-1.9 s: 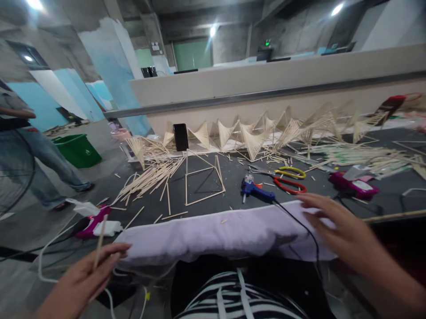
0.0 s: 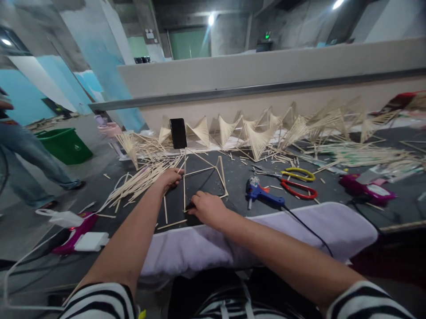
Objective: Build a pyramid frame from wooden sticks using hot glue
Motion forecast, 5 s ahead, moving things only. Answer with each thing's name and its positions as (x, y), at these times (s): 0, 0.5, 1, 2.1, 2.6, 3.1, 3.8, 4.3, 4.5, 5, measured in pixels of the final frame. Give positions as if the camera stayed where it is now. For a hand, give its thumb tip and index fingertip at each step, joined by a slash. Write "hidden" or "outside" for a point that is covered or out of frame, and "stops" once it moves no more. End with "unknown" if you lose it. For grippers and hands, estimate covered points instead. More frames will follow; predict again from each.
blue hot glue gun: (262, 193) (262, 193) (262, 193) (262, 193) (255, 190) (275, 182) (234, 215) (230, 214) stops
left hand: (182, 179)/(185, 172) (183, 178)/(187, 175) (182, 178)/(184, 176) (178, 174)/(176, 174) (159, 160)/(157, 163) (189, 168)/(188, 169) (192, 180)/(190, 176) stops
right hand: (191, 213)/(195, 205) (187, 209)/(194, 203) (191, 209)/(198, 202) (196, 201)/(200, 197) (271, 197)/(260, 181) (270, 195)/(266, 185) (228, 225)/(229, 225) (225, 223)/(228, 228) (225, 223)/(229, 228) (226, 225)/(233, 229)

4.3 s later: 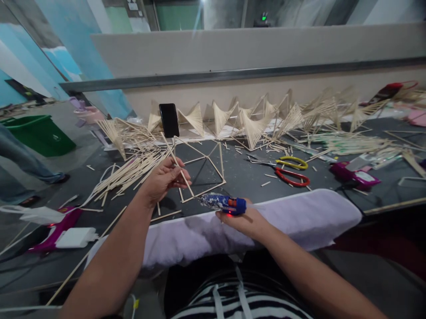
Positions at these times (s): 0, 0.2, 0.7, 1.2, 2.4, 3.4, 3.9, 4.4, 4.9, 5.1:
thin wooden stick: (178, 165) (178, 165) (177, 165) (178, 165) (143, 163) (173, 169) stops
blue hot glue gun: (225, 204) (225, 204) (225, 205) (223, 207) (256, 178) (260, 181) stops
left hand: (184, 169)/(183, 166) (184, 169)/(182, 166) (183, 170)/(182, 166) (183, 170)/(183, 167) (142, 162)/(141, 155) (177, 175)/(180, 170) (179, 183)/(182, 177) (178, 185)/(181, 180) (173, 184)/(173, 181) (176, 186)/(178, 183)
right hand: (220, 213)/(223, 217) (220, 213)/(224, 217) (221, 214)/(228, 218) (221, 216)/(229, 222) (260, 183)/(263, 173) (181, 189)/(181, 192) (181, 191)/(181, 192) stops

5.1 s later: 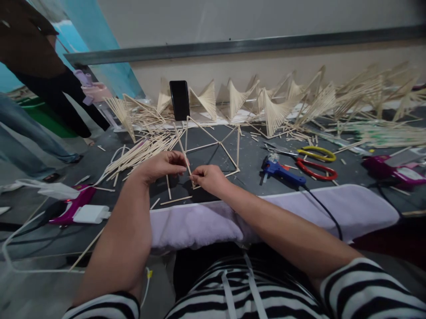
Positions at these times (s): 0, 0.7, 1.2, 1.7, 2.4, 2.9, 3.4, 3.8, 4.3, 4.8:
left hand: (188, 171)/(189, 168) (193, 170)/(191, 169) (194, 168)/(192, 169) (193, 173)/(192, 169) (187, 171)/(187, 167) (182, 147)/(179, 146) (187, 124)/(187, 117) (185, 124)/(185, 120) (191, 149)/(191, 152) (194, 152)/(193, 152)

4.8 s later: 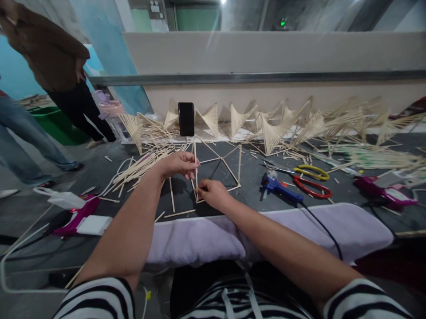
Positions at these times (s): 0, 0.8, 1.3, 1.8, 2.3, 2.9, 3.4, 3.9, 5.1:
thin wooden stick: (196, 168) (196, 167) (196, 168) (195, 166) (195, 168) (195, 167) (198, 161) stops
wooden stick frame: (216, 170) (216, 170) (216, 170) (216, 170) (216, 170) (217, 168) (220, 161) stops
left hand: (201, 167)/(200, 167) (187, 162)/(186, 161) (193, 174)/(193, 173) (201, 179)/(198, 180) (202, 178)/(198, 179) (202, 178)/(198, 180) (208, 167)/(203, 170) (213, 173)/(209, 176) (210, 174)/(206, 176)
right hand: (197, 191)/(197, 193) (197, 190)/(198, 193) (197, 190)/(197, 193) (196, 190)/(197, 192) (198, 195)/(198, 195) (197, 202)/(197, 200) (208, 188)/(207, 188) (211, 186)/(208, 187) (213, 187)/(209, 187)

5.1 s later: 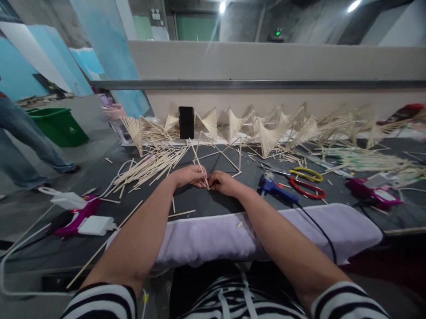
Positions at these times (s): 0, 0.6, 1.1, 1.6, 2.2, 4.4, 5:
thin wooden stick: hidden hidden hidden hidden hidden (166, 117) (244, 162)
right hand: (212, 188)/(209, 188) (213, 188)/(209, 188) (213, 187)/(209, 188) (212, 187)/(209, 188) (213, 187)/(210, 188) (171, 133)/(168, 136) (233, 162)/(228, 167)

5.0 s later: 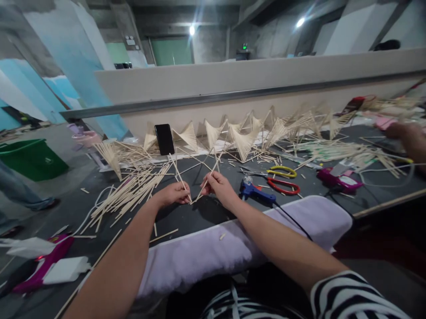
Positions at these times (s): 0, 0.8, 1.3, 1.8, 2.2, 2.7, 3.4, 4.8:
blue hot glue gun: (254, 192) (254, 192) (254, 192) (254, 192) (254, 192) (250, 191) (211, 192) (208, 195)
thin wooden stick: (208, 177) (211, 180) (213, 182) (233, 212) (234, 214) (230, 218) stops
right hand: (207, 175)/(206, 179) (206, 177)/(207, 182) (210, 179)/(208, 178) (230, 206)/(219, 191) (231, 205)/(225, 193) (261, 196)/(251, 180) (210, 206)/(211, 203) (207, 207)/(214, 212)

